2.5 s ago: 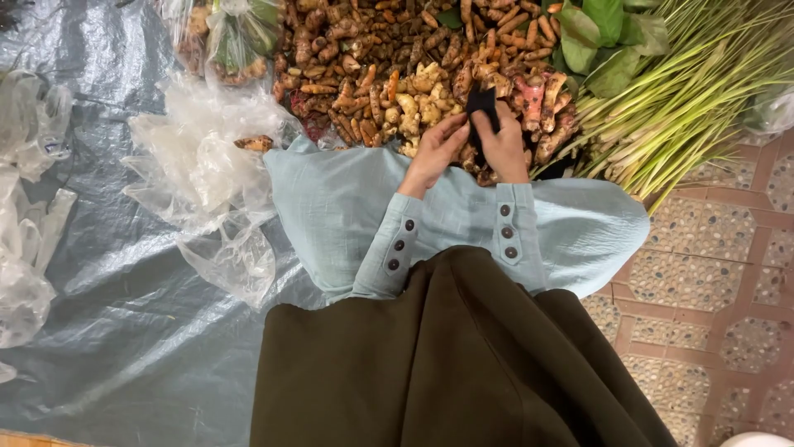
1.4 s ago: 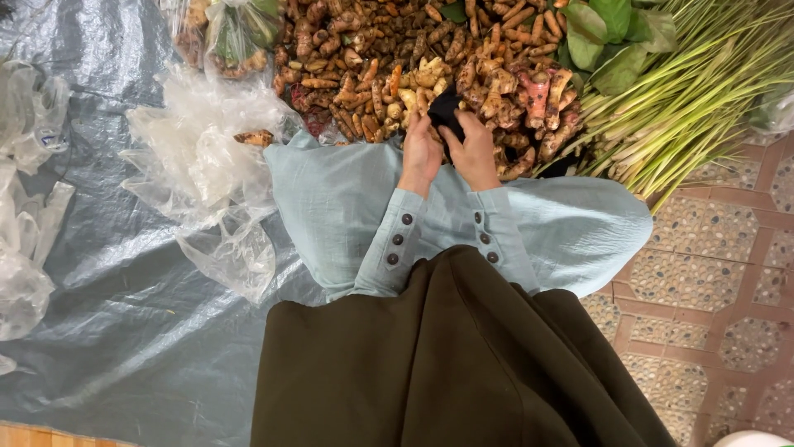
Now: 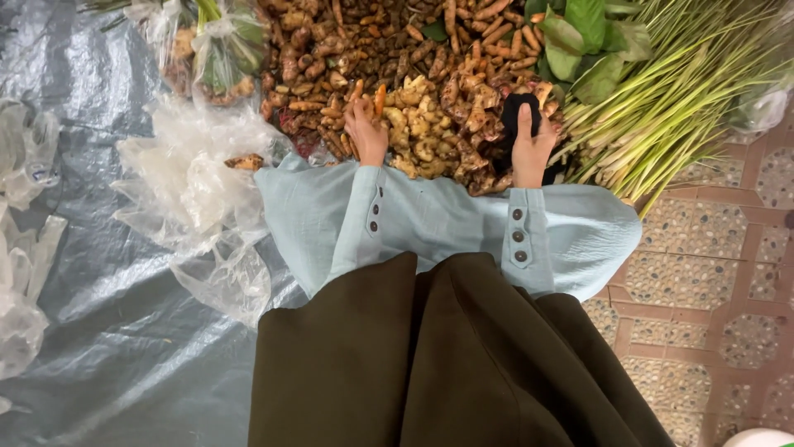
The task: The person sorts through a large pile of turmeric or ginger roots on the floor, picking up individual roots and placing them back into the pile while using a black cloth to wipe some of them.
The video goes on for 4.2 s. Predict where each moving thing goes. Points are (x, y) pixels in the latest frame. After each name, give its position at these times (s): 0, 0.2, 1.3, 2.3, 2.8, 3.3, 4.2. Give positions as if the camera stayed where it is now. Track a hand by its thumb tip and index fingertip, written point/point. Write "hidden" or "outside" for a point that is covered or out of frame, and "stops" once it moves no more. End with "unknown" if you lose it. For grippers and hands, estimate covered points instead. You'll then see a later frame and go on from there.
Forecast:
black cloth: (519, 114) (527, 100) (532, 54) (536, 52) (545, 50) (533, 56) (460, 98)
orange-brown turmeric root: hidden hidden hidden outside outside (487, 33) (439, 123)
left hand: (377, 121)/(366, 99) (381, 115)/(369, 93) outside (521, 5)/outside outside (512, 46)/(497, 39) (460, 129)/(443, 136)
right hand: (526, 103)/(533, 136) (530, 91)/(535, 120) (530, 41)/(535, 58) (532, 43)/(537, 52) (546, 39)/(544, 47) (534, 44)/(535, 51) (473, 95)/(469, 89)

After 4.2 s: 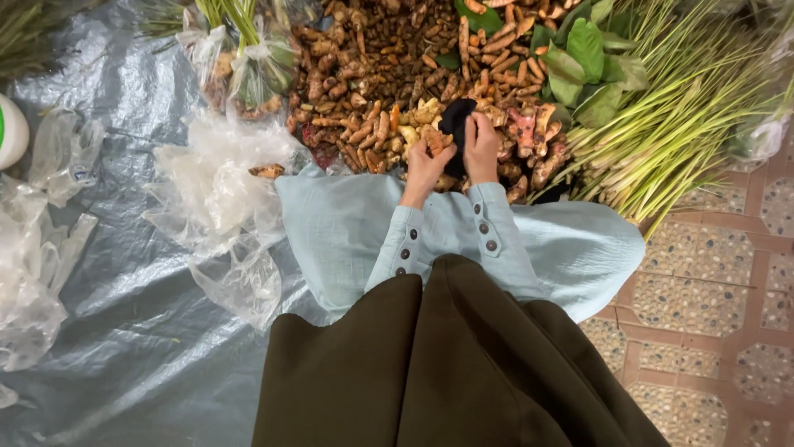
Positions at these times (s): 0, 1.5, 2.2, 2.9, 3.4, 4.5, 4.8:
black cloth: (457, 122) (472, 125) (463, 128) (458, 133) (472, 136) (462, 137) (477, 138)
left hand: (455, 147)/(439, 154) (462, 148)/(439, 160) (465, 145)/(459, 146) (444, 138)/(440, 138) (446, 135)/(445, 139) (452, 148)/(451, 147) (460, 151)/(457, 145)
right hand: (468, 119)/(465, 114) (472, 128)/(475, 130) (469, 125)/(465, 126) (457, 133)/(455, 133) (478, 127)/(475, 125) (467, 130)/(465, 127) (483, 128)/(478, 126)

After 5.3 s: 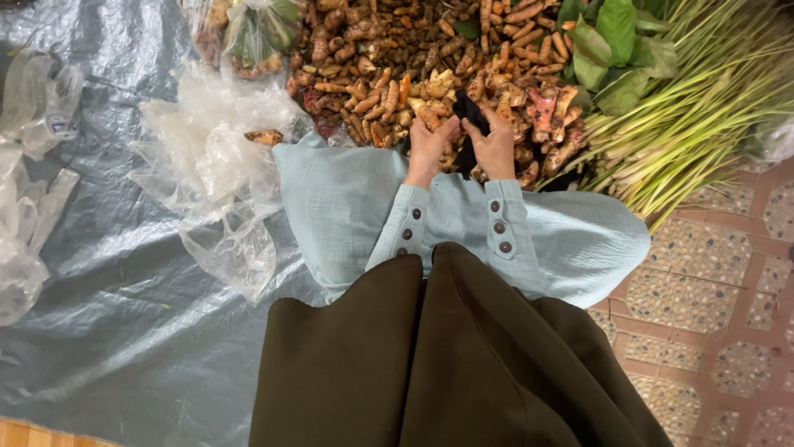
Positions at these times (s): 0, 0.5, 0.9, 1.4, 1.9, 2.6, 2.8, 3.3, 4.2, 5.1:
black cloth: (469, 114) (469, 114) (469, 116) (452, 124) (491, 120) (498, 126) (456, 129) (476, 118) (469, 122) (492, 129)
orange-brown turmeric root: (428, 117) (384, 90) (373, 98) stops
plump turmeric root: hidden hidden hidden (435, 134) (462, 150) (460, 139) hidden hidden (455, 145) (467, 150)
left hand: (458, 114)/(447, 110) (393, 97)/(384, 95) (379, 96)/(368, 89) (423, 100)/(463, 114) (463, 114)/(466, 159) (458, 123)/(466, 119) (461, 129)/(466, 125) (466, 131)/(470, 154) (450, 119)/(454, 118) (461, 122)/(474, 144)
right hand: (468, 118)/(471, 116) (460, 114)/(474, 130) (463, 115)/(471, 123) (442, 122)/(449, 99) (481, 102)/(478, 117) (526, 105)/(507, 91) (459, 122)/(467, 90) (486, 101)/(480, 111) (460, 126)/(460, 129) (480, 111)/(477, 126)

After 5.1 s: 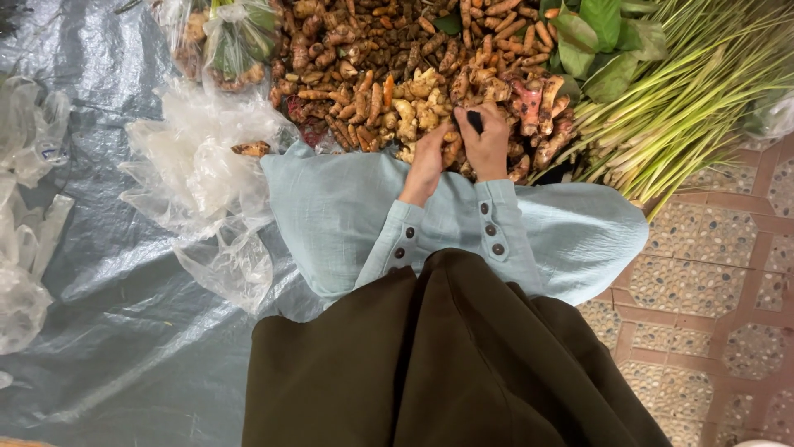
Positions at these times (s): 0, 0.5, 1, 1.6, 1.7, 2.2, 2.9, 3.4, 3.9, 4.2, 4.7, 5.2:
black cloth: (474, 122) (480, 119) (474, 121) (475, 130) (475, 131) (485, 126) (556, 77) (544, 87) (538, 96) stops
plump turmeric root: (452, 145) (449, 130) (439, 124) (418, 121) (397, 108) (366, 89) hidden hidden hidden hidden hidden hidden
long turmeric root: hidden hidden hidden hidden hidden hidden hidden hidden hidden hidden (487, 38) (517, 23)
left hand: (443, 117)/(458, 138) (449, 124)/(439, 108) (449, 122)/(439, 111) (417, 113)/(403, 96) (409, 114)/(382, 89) (368, 106)/(363, 76) (381, 101)/(381, 83) (478, 70)/(481, 48) (477, 55)/(474, 25) (476, 56)/(489, 22) (475, 61)/(484, 32) (504, 41)/(496, 37)
right hand: (460, 105)/(459, 120) (508, 108)/(495, 106) (468, 104)/(464, 132) (491, 112)/(480, 133) (487, 114)/(477, 141) (493, 103)/(499, 135) (556, 61)/(554, 60) (536, 73)/(534, 86) (527, 82)/(530, 102) (523, 83)/(524, 99) (523, 79)/(527, 97) (528, 76)/(530, 90)

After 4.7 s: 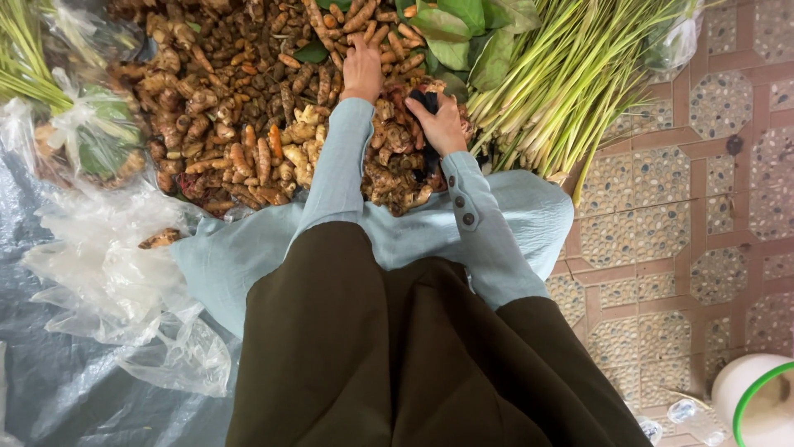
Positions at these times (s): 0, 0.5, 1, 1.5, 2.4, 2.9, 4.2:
black cloth: (423, 107) (428, 103) (380, 156) (352, 185) (369, 177) (385, 155) (359, 155)
long turmeric root: (376, 45) (379, 45) (347, 119) (339, 184) (351, 195) (357, 163) (347, 161)
left hand: (372, 71)/(370, 40) (372, 68)/(363, 64) (348, 142)/(336, 142) (349, 182)/(342, 181) (362, 206)/(349, 181) (343, 183)/(343, 166) (336, 167)/(349, 164)
right hand: (408, 98)/(420, 112) (412, 92)/(422, 101) (394, 150)/(385, 126) (339, 178)/(358, 190) (348, 174)/(372, 188) (393, 134)/(409, 135) (386, 136)/(352, 123)

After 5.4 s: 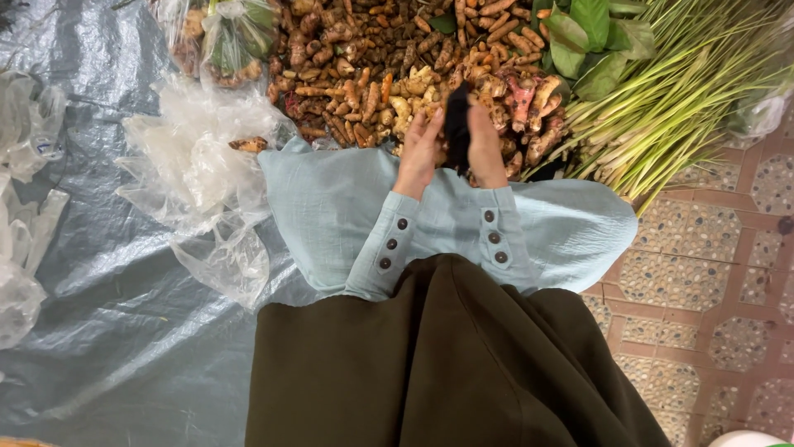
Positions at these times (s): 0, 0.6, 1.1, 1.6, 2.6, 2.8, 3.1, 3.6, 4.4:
black cloth: (457, 120) (460, 117) (458, 121) (457, 113) (452, 111) (466, 112) (441, 129) (429, 122) (457, 123)
long turmeric root: (435, 118) (435, 114) (438, 123) (440, 123) (439, 127) (440, 136) (426, 123) (414, 119) (361, 86)
left hand: (448, 109)/(436, 104) (442, 110)/(436, 104) (440, 105)/(426, 108) (432, 114)/(445, 114) (446, 126)/(440, 110) (437, 120)/(443, 105) (415, 116)/(410, 112) (416, 118)/(398, 117) (369, 111)/(365, 72)
right hand: (473, 109)/(468, 94) (464, 110)/(460, 107) (455, 112)/(455, 117) (463, 103)/(455, 91) (444, 99)/(463, 128) (489, 91)/(464, 96) (452, 112)/(451, 102) (423, 116)/(426, 114) (455, 108)/(454, 108)

